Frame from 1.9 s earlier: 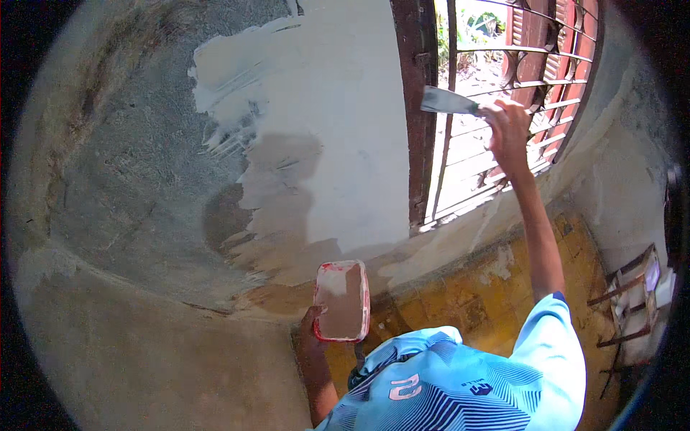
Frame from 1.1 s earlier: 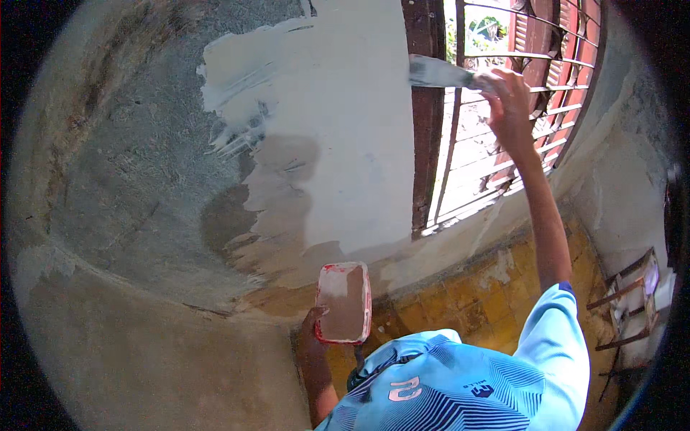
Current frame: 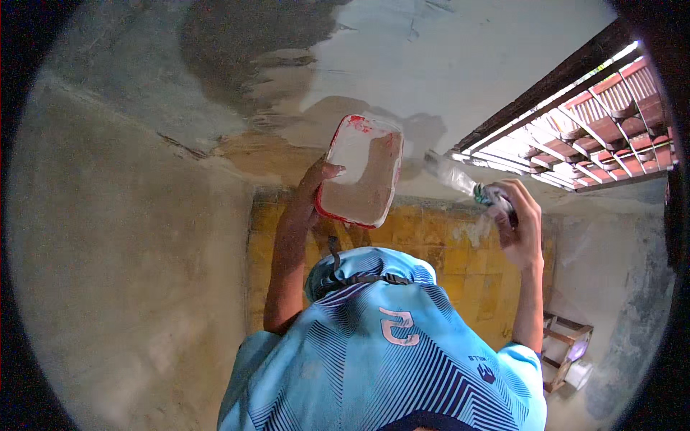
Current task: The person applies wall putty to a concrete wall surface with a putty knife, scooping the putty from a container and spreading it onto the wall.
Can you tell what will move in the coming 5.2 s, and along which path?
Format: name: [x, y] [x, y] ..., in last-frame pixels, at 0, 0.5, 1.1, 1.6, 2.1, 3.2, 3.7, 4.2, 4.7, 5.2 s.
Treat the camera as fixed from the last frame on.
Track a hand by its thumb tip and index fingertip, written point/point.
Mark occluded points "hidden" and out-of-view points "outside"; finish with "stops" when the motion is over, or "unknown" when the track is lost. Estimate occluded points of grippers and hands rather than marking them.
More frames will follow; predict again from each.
red plastic putty container: [361, 171] [355, 182] [364, 196] [361, 202] [367, 193] [375, 181] [380, 183] [385, 190] [383, 213] [391, 210]
green-handled putty knife: [470, 186] [419, 169] [417, 180] [447, 207] [481, 213] [445, 205] [462, 194] [430, 174] [422, 180] [415, 186]
left hand: [334, 166]/[341, 157] [336, 177]/[340, 161] [335, 192]/[350, 176] [332, 200]/[342, 190] [335, 189]/[346, 184] [349, 172]/[358, 167] [364, 175]/[364, 160] [377, 183]/[378, 170] [377, 178]/[381, 173] [383, 190]/[390, 185]
right hand: [492, 206]/[491, 188] [454, 186]/[444, 176] [449, 207]/[444, 187] [476, 236]/[467, 212] [495, 233]/[495, 219] [455, 234]/[459, 218] [484, 219]/[487, 201] [449, 152]/[450, 145] [380, 186]/[376, 172] [393, 181]/[377, 153]

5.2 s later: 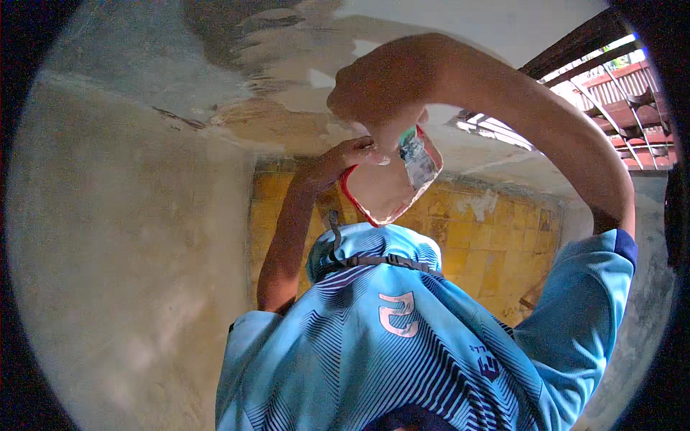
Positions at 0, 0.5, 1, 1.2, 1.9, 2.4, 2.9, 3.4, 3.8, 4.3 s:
red plastic putty container: [390, 178] [390, 187] [398, 188] [400, 187] [384, 161] [386, 143] [339, 153] [329, 167] [336, 165] [337, 166]
green-handled putty knife: [412, 149] [408, 148] [410, 158] [412, 152] [475, 123] [552, 93] [519, 76] [534, 67] [521, 52] [520, 48]
left hand: [381, 156]/[389, 152] [380, 166]/[386, 151] [391, 169]/[403, 161] [391, 168]/[402, 162] [360, 149]/[367, 149] [353, 133]/[363, 132] [307, 151]/[321, 144] [296, 171]/[313, 160] stops
right hand: [387, 142]/[371, 114] [393, 134]/[401, 111] [393, 143]/[400, 118] [399, 140]/[405, 117] [509, 91]/[500, 91] [566, 134]/[560, 114] [525, 111]/[538, 100] [543, 98]/[547, 89] [539, 93]/[541, 75] [541, 89]/[543, 65]

